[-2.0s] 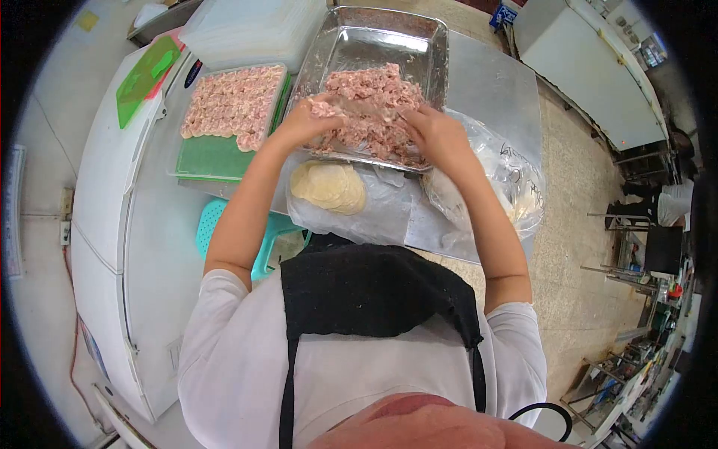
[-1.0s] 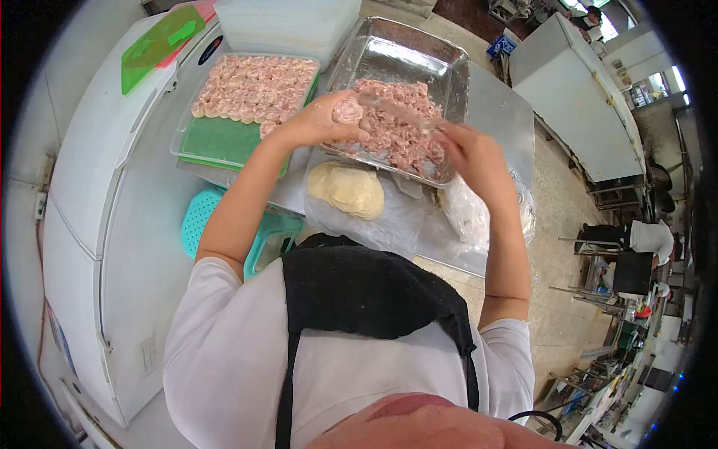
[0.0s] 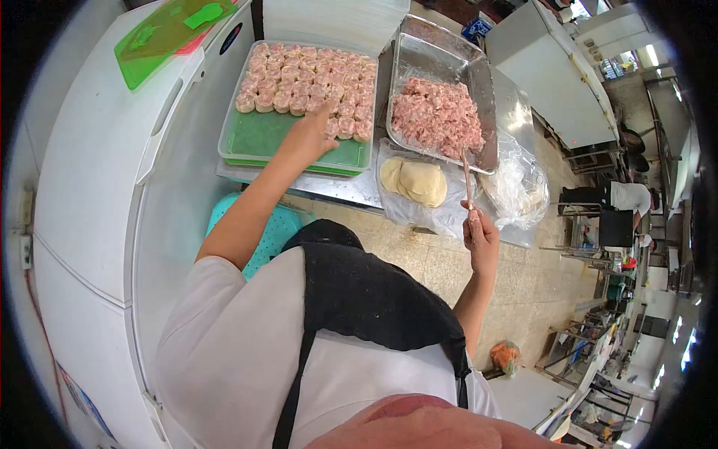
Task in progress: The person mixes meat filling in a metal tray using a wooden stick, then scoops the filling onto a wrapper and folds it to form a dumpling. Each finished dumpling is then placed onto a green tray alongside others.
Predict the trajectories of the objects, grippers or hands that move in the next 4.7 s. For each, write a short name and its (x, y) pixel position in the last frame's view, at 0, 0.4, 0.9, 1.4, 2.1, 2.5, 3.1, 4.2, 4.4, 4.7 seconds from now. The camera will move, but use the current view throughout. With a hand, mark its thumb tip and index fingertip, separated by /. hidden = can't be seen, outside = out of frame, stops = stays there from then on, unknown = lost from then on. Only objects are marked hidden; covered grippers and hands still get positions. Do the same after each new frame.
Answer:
wooden stick: (468, 185) (463, 205) (474, 175) (499, 177) (487, 151) (484, 148) (449, 146) (449, 137) (429, 143) (458, 134)
meat dumpling in a round wrapper: hidden hidden hidden hidden (434, 180) (427, 162) (424, 166) (439, 168) (430, 169) (436, 159)
left hand: (332, 138)/(327, 99) (333, 127)/(332, 88) (296, 111)/(291, 76) (300, 108)/(293, 79) (429, 177)/(428, 166) (422, 152)/(420, 155) (421, 164)/(419, 158) (438, 162)/(439, 153) (431, 165)/(432, 158) (437, 149)/(439, 145)
right hand: (472, 208)/(463, 201) (469, 229)/(459, 222) (474, 205)/(477, 189) (515, 198)/(508, 191) (502, 151)/(503, 154) (492, 144)/(496, 147) (467, 147)/(473, 150) (457, 131)/(461, 135) (439, 140)/(445, 144) (466, 141)/(460, 147)

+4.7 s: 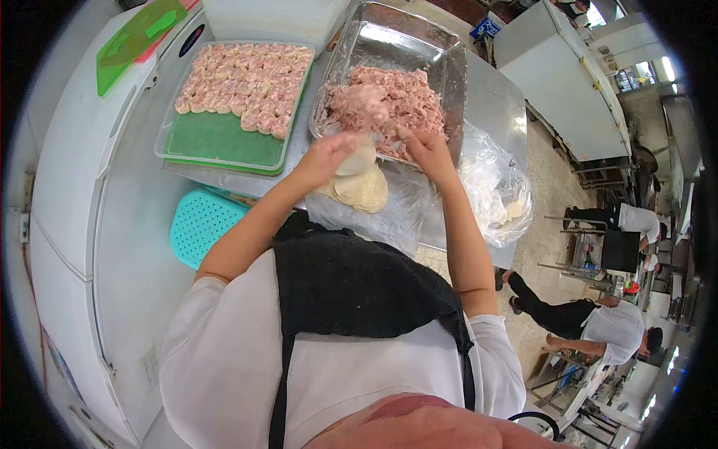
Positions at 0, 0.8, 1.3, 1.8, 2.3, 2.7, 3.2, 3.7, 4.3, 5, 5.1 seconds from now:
wooden stick: (392, 126) (397, 109) (474, 152) (455, 143) (483, 160) (503, 154) (449, 148) (403, 137) (430, 144) (415, 149) (407, 155)
meat dumpling in a round wrapper: (356, 156) (359, 102) (417, 117) (405, 123) (449, 144) (446, 140) (406, 119) (240, 82) (236, 114) (234, 121) (234, 121)
left hand: (355, 144)/(364, 139) (331, 57)/(362, 70) (426, 142)/(429, 104) (430, 137)/(412, 113) (461, 159)/(463, 138) (465, 165)/(459, 125) (422, 149)/(425, 110) (252, 107)/(245, 77) (243, 121)/(234, 81) (363, 171)/(359, 164) (357, 162)/(353, 160)
right hand: (398, 134)/(396, 142) (427, 136)/(429, 129) (495, 173)/(492, 171) (473, 151)/(470, 149) (501, 172)/(494, 159) (523, 177)/(515, 167) (476, 176)/(477, 168) (423, 177)/(421, 163) (444, 175)/(433, 176) (438, 151)/(438, 152) (424, 162)/(424, 162)

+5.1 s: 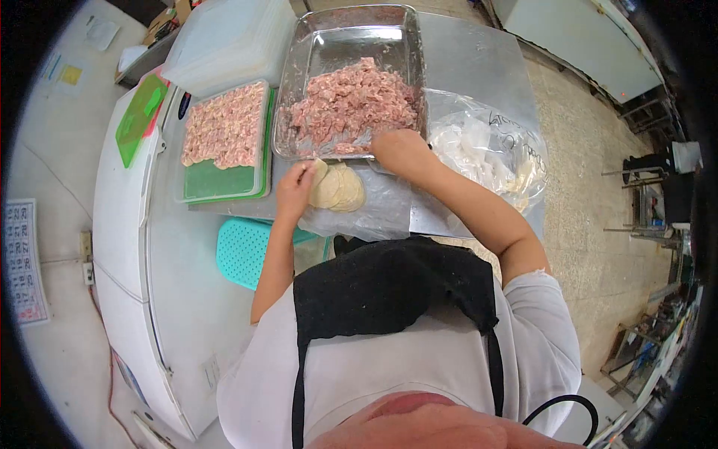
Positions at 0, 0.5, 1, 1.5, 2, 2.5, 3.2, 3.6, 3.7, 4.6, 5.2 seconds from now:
wooden stick: (361, 147) (348, 147) (323, 119) (342, 115) (364, 96) (341, 116) (349, 130) (398, 113) (399, 105) (363, 135) (252, 167)
meat dumpling in a round wrapper: (319, 172) (254, 146) (266, 119) (309, 109) (308, 94) (309, 112) (312, 115) (322, 118) (325, 121) (324, 133) (227, 164)
left hand: (316, 169)/(314, 167) (245, 137)/(251, 129) (244, 106)/(262, 98) (263, 83)/(313, 75) (306, 90)/(311, 68) (319, 126)/(323, 108) (327, 131)/(329, 108) (346, 132)/(335, 114) (348, 127)/(335, 106) (344, 143)/(334, 110) (243, 175)/(240, 151)
right hand: (381, 149)/(385, 148) (364, 151)/(370, 154) (334, 123)/(349, 134) (370, 132)/(373, 127) (386, 111)/(393, 111) (371, 129)/(377, 124) (369, 139)/(367, 128) (423, 118)/(426, 116) (430, 114)/(428, 107) (401, 133)/(396, 126) (275, 180)/(287, 171)

